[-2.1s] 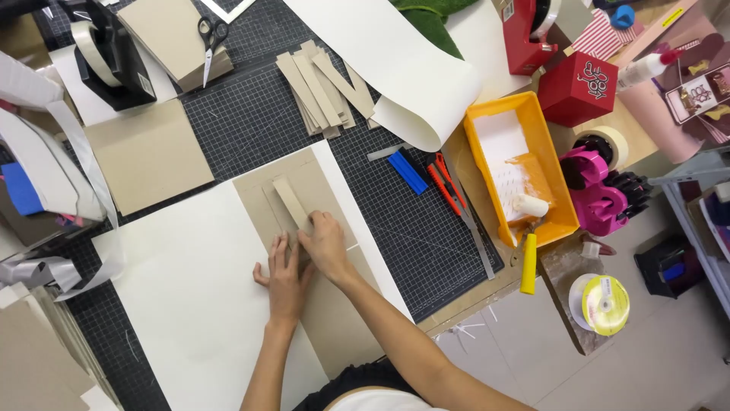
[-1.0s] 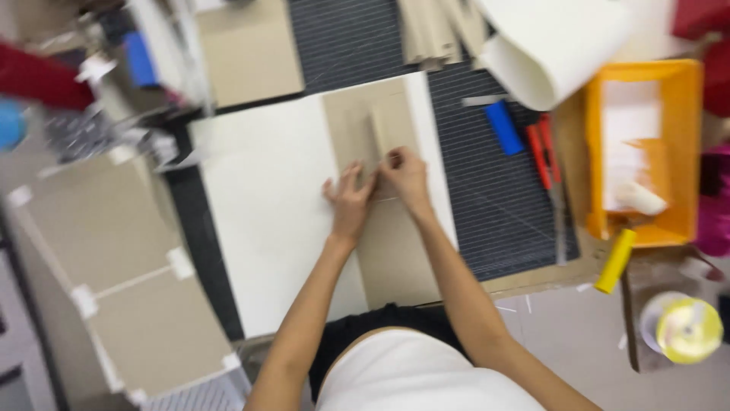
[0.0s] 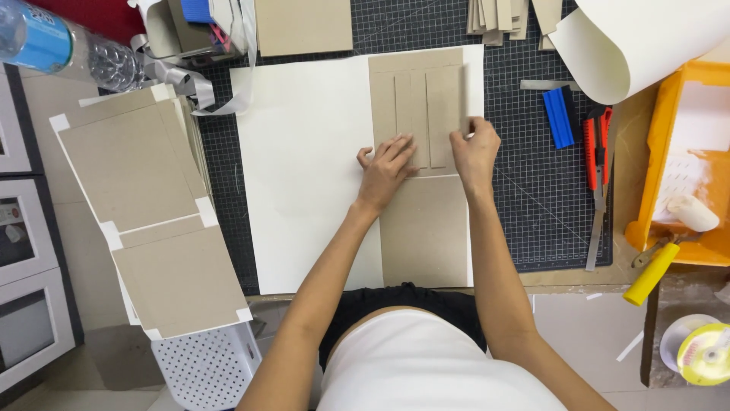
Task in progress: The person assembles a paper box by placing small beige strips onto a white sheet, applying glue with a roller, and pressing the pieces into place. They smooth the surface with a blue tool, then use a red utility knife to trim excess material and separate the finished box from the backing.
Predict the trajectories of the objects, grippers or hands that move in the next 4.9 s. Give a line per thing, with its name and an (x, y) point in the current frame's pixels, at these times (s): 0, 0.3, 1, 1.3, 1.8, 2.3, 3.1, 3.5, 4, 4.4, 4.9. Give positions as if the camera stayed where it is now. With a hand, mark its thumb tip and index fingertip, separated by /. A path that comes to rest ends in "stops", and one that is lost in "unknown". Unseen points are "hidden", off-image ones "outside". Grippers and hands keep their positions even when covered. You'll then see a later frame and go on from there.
beige cardboard strip: (464, 100) (446, 108) (439, 109) (439, 109) (437, 109) (446, 105) (449, 106) (458, 102) (449, 115) stops
left hand: (419, 167)/(415, 146) (418, 171)/(415, 145) (414, 167)/(416, 146) (413, 167)/(416, 144) (414, 166)/(417, 149) (417, 165)/(420, 153) (413, 166)/(423, 152) (418, 170)/(431, 155) (418, 171)/(429, 156) (421, 169)/(430, 157) (430, 172)/(443, 159)
right hand: (456, 132)/(465, 122) (435, 140)/(451, 128) (425, 142)/(447, 125) (425, 142)/(448, 125) (426, 142)/(447, 125) (434, 140)/(442, 132) (432, 139)/(443, 131) (461, 121)/(467, 114) (451, 129)/(457, 119) (451, 130)/(458, 123) (458, 132)/(458, 128)

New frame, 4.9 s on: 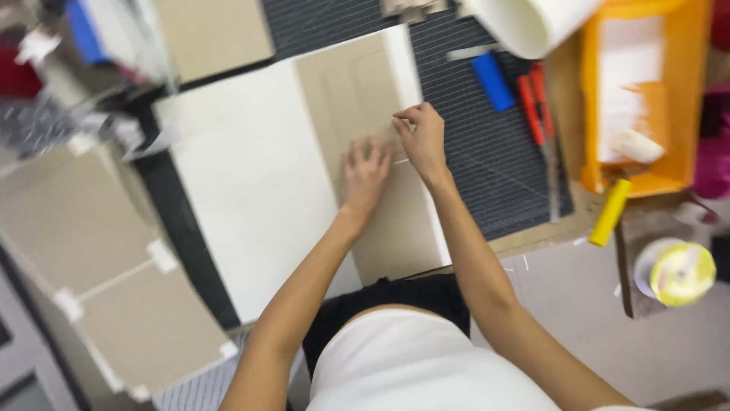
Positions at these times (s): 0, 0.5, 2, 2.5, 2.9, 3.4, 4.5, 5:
glue roller with yellow handle: (624, 183) (633, 185) (650, 135) (663, 138) (651, 163) (453, 130) (338, 103) (352, 134)
left hand: (380, 165)/(389, 149) (377, 165)/(390, 141) (379, 165)/(387, 141) (379, 165)/(389, 143) (377, 168)/(387, 147) (387, 172)/(392, 152) (391, 181)/(394, 158) (378, 190)/(382, 172)
right hand: (395, 120)/(395, 116) (626, 193)/(637, 186) (630, 149)/(633, 130) (657, 149)/(657, 133) (649, 177)/(641, 165) (462, 152)/(464, 126) (342, 122)/(342, 105) (359, 159)/(356, 143)

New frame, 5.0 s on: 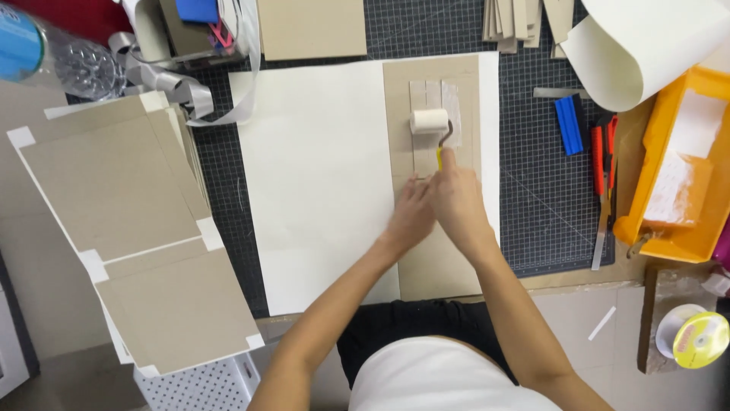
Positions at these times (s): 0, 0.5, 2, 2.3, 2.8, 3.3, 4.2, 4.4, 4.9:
glue roller with yellow handle: (440, 150) (452, 216) (479, 116) (475, 115) (456, 121) (447, 149) (483, 166) (481, 181) (477, 113)
left hand: (433, 207)/(442, 190) (424, 129)/(435, 125) (437, 195)/(449, 176) (438, 190)/(449, 172) (440, 186)/(444, 174) (410, 197)/(430, 169) (414, 156)/(433, 129) (415, 155)/(434, 133) (442, 194)/(453, 173)
right hand: (441, 176)/(440, 159) (456, 241)/(455, 221) (481, 135)/(480, 113) (474, 134)/(476, 111) (455, 139)/(455, 114) (449, 174)/(445, 153) (477, 194)/(478, 168) (481, 203)/(480, 179) (481, 134)/(478, 111)

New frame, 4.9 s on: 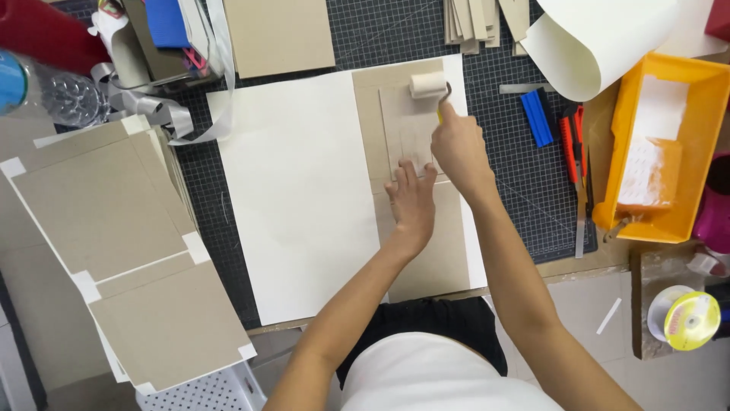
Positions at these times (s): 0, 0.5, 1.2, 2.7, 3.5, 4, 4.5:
glue roller with yellow handle: (441, 111) (434, 142) (409, 114) (440, 196) (448, 150) (586, 198) (646, 217)
left hand: (418, 191)/(428, 171) (417, 194)/(425, 173) (415, 195)/(417, 169) (370, 162)/(390, 143) (370, 162)/(390, 142) (365, 168)/(390, 140) (396, 166)/(419, 148)
right hand: (447, 130)/(442, 109) (440, 157)/(430, 133) (416, 137)/(410, 113) (441, 221)/(439, 199) (454, 169)/(451, 144) (581, 221)/(585, 203) (513, 153)/(508, 137)

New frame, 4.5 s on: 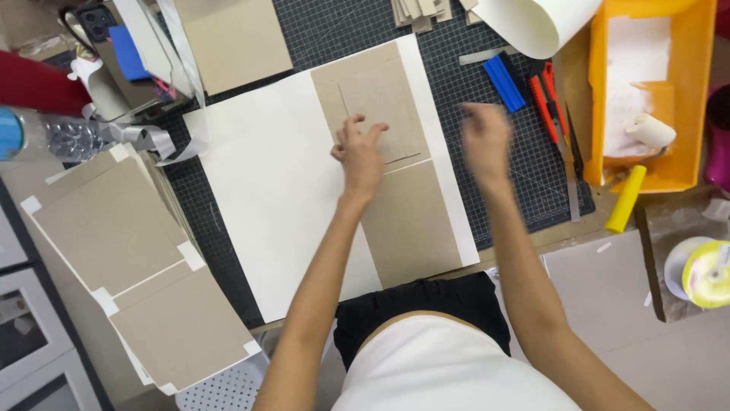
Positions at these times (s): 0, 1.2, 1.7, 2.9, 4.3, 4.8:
beige cardboard strip: (399, 113) (458, 97) (451, 78) (420, 87) stops
left hand: (365, 155)/(384, 134) (408, 148)/(425, 152) (404, 112)/(395, 70) (408, 111)/(404, 62) (411, 115)/(407, 61) (420, 118)/(409, 63)
right hand: (480, 123)/(472, 108) (463, 103)/(463, 109) (455, 85)/(457, 81) (417, 98)/(426, 81) (436, 136)/(428, 90) (432, 134)/(429, 93)

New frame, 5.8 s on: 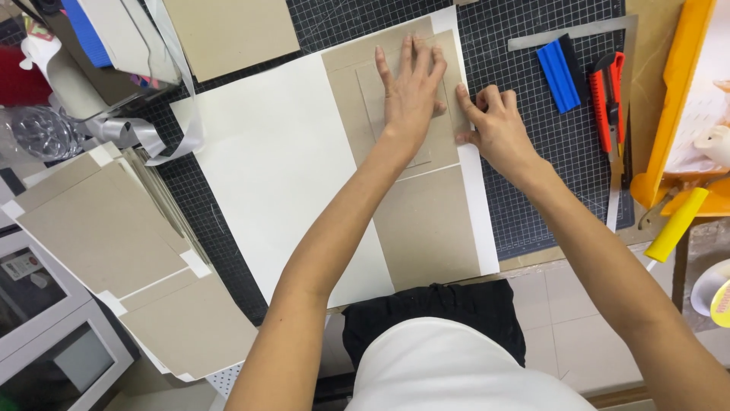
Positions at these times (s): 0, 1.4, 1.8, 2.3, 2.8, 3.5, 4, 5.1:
beige cardboard strip: (455, 88) (456, 74) stops
beige cardboard strip: (411, 112) (411, 112) (411, 112) (423, 104) (449, 128) (491, 214) (482, 228) (482, 228)
left hand: (441, 106)/(437, 48) (441, 99)/(442, 53) (388, 151)/(397, 142) (385, 153)/(396, 141) (385, 166)/(399, 149) (468, 223)/(458, 184) (465, 220)/(470, 191) (464, 218)/(470, 190)
right hand: (461, 135)/(458, 87) (461, 140)/(451, 96) (425, 121)/(425, 111) (422, 117)/(422, 112) (454, 138)/(452, 139) (488, 224)/(501, 208) (474, 228)/(487, 212) (473, 227)/(485, 211)

